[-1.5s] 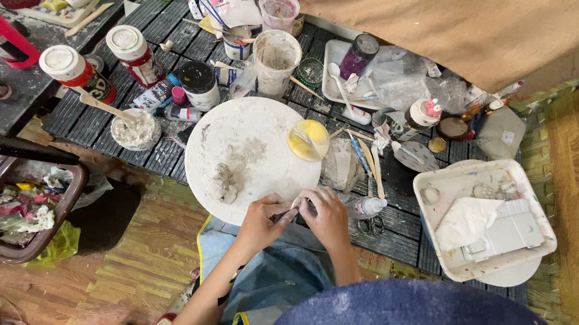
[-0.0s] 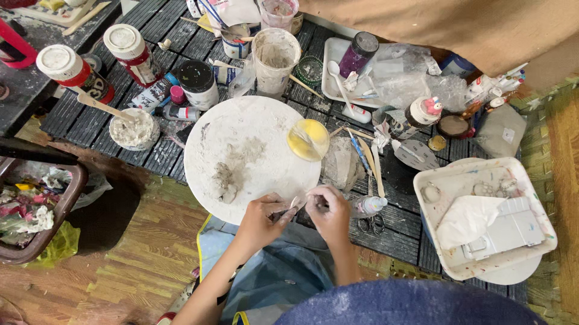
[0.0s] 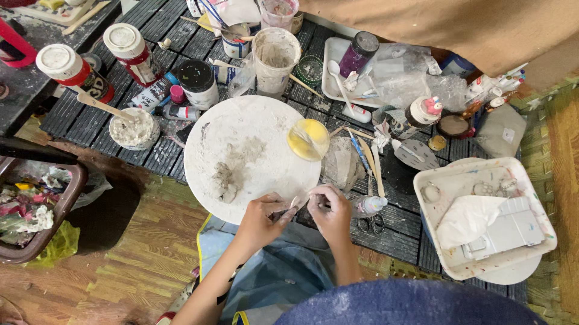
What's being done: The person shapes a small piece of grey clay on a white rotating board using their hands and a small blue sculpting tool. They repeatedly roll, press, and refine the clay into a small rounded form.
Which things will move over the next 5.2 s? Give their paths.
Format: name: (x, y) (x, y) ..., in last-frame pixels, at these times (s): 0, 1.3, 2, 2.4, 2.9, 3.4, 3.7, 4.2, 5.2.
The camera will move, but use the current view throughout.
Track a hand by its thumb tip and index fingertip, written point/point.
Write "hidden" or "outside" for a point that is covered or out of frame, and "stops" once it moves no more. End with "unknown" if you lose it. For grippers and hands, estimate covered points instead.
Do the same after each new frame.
grey clay lump: (225, 182) (225, 182) (238, 170) (240, 181) (246, 198) (237, 197) (237, 199) (239, 198) (245, 196)
blue sculpting tool: hidden (356, 239) (384, 207) (384, 210) (385, 213) stops
flat wooden stick: (377, 171) (377, 171) (377, 171) (380, 166) (368, 196) (268, 210) (270, 209) (274, 205) (276, 206)
small cup with yellow contents: (308, 139) (308, 139) (308, 139) (292, 115) (277, 108) (268, 103) stops
left hand: (293, 213)/(294, 204) (316, 228)/(316, 206) (242, 164)/(236, 160) (250, 175)/(242, 171) (264, 199)/(257, 183) (251, 205)/(247, 195) (234, 209)/(241, 197) (235, 205)/(239, 196) (240, 224)/(235, 210)
right hand: (310, 197)/(312, 194) (357, 248)/(356, 237) (380, 204)/(387, 187) (386, 182)/(388, 175) (374, 221)/(373, 203) (284, 228)/(277, 213) (287, 228)/(279, 213) (291, 224)/(285, 210) (293, 223)/(286, 210)

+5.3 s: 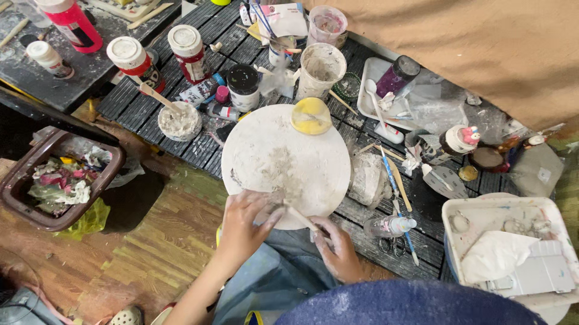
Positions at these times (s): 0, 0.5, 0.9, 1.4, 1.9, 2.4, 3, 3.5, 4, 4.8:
flat wooden stick: (302, 218) (299, 215) (305, 207) (302, 156) (296, 123) (287, 132) (296, 123) (289, 115) (291, 165) (285, 124)
left hand: (279, 214)/(273, 202) (275, 205)/(277, 199) (268, 206)/(267, 199) (285, 212)/(279, 192) (285, 210)/(281, 194) (287, 212)/(280, 191) (286, 212)/(280, 193) (285, 213)/(278, 194) (284, 215)/(277, 194) (284, 218)/(279, 197)
right hand: (314, 234)/(308, 221) (311, 232)/(306, 220) (317, 225)/(314, 210) (312, 167)/(319, 155) (306, 127)/(298, 116) (293, 138)/(288, 127) (302, 130)/(299, 121) (284, 118)/(292, 120) (290, 166)/(295, 164) (283, 129)/(282, 125)

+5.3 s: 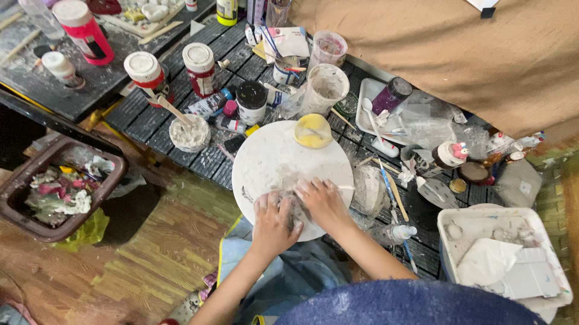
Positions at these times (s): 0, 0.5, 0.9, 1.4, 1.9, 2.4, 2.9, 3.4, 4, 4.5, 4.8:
flat wooden stick: (333, 187) (326, 183) (325, 178) (324, 171) (341, 199) (328, 172) (335, 193) (327, 158) (338, 191) (325, 156) (332, 186)
left hand: (300, 225)/(289, 200) (296, 222)/(285, 196) (292, 220)/(280, 193) (291, 219)/(278, 193) stops
right hand: (311, 200)/(297, 187) (324, 186)/(324, 182) (302, 209)/(299, 193) (323, 177)/(326, 163) (305, 198)/(302, 180) (313, 173)/(309, 162) (305, 202)/(297, 187) (298, 169)/(290, 159) (307, 199)/(296, 191) (294, 166)/(287, 156) (304, 196)/(293, 187)

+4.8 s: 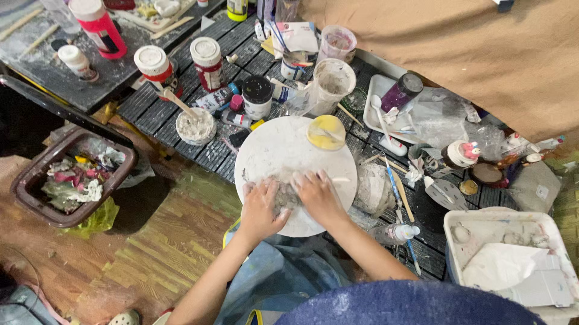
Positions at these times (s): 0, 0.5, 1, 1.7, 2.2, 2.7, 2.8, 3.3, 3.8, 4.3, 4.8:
flat wooden stick: (333, 180) (331, 174) (329, 179) (326, 186) (331, 179) (322, 187) (323, 184) (323, 179) (323, 173) (327, 154) (325, 179)
left hand: (288, 210)/(277, 181) (288, 210)/(275, 180) (287, 212)/(278, 181) (288, 211)/(276, 183) (288, 211)/(277, 185) (288, 206)/(268, 181) (287, 206)/(263, 180) (285, 209)/(264, 191) (285, 209)/(258, 180) (284, 209)/(257, 174) (285, 208)/(265, 180)
right hand: (305, 190)/(294, 180) (307, 170)/(306, 169) (297, 181)/(293, 172) (301, 192)/(294, 179) (304, 172)/(300, 165) (293, 184)/(286, 174) (292, 185)/(289, 180) (288, 158)/(280, 151) (298, 192)/(287, 181) (293, 160)/(293, 157) (291, 188)/(282, 180)

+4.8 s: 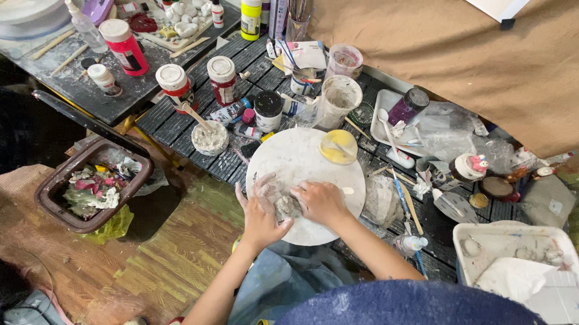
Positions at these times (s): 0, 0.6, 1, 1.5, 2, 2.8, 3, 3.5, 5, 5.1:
flat wooden stick: (333, 190) (329, 177) (324, 172) (325, 155) (320, 168) (317, 171) (322, 160) (348, 175) (356, 222) (359, 218)
left hand: (293, 217)/(275, 189) (292, 219)/(280, 199) (293, 220)/(278, 202) (293, 222)/(278, 193) (293, 223)/(278, 183) (294, 225)/(279, 187) (296, 226)/(279, 188) (297, 224)/(277, 187) (302, 224)/(276, 194) (302, 225)/(277, 194)
right hand: (300, 198)/(291, 190) (297, 184)/(298, 178) (287, 173)/(287, 164) (290, 160)/(297, 158) (286, 185)/(288, 180) (286, 186)/(284, 182) (287, 166)/(290, 164) (313, 172)/(317, 170) (322, 210)/(324, 207) (326, 208)/(329, 205)

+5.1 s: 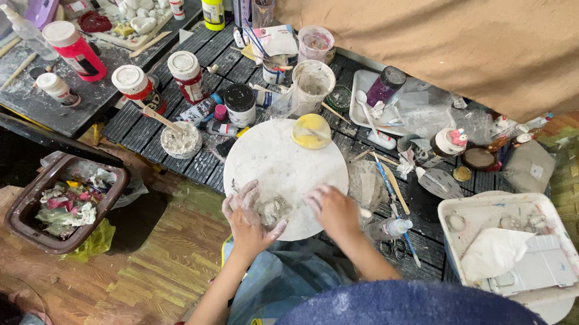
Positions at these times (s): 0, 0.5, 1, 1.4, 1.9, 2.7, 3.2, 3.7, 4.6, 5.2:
grey clay lump: (272, 210) (272, 210) (275, 211) (269, 202) (284, 201) (276, 193) (289, 188) (295, 193) (292, 196) (290, 192)
flat wooden stick: (344, 205) (331, 219) (332, 214) (337, 210) (335, 212) (330, 204) (333, 191) stops
left hand: (286, 220)/(257, 192) (287, 217)/(259, 191) (280, 223)/(268, 203) (272, 216)/(264, 188) (287, 207)/(291, 192) (278, 200)/(279, 183) (268, 192)/(276, 183) (286, 202)/(289, 183) (286, 206)/(283, 189) (276, 201)/(273, 182)
right hand: (310, 199)/(313, 196) (305, 205)/(306, 204) (321, 207)/(321, 194) (325, 202)/(325, 189) (322, 205)/(321, 193) (320, 200)/(318, 187) (305, 200)/(304, 182) (303, 204)/(302, 186) (300, 196)/(299, 184) (304, 199)/(304, 184)

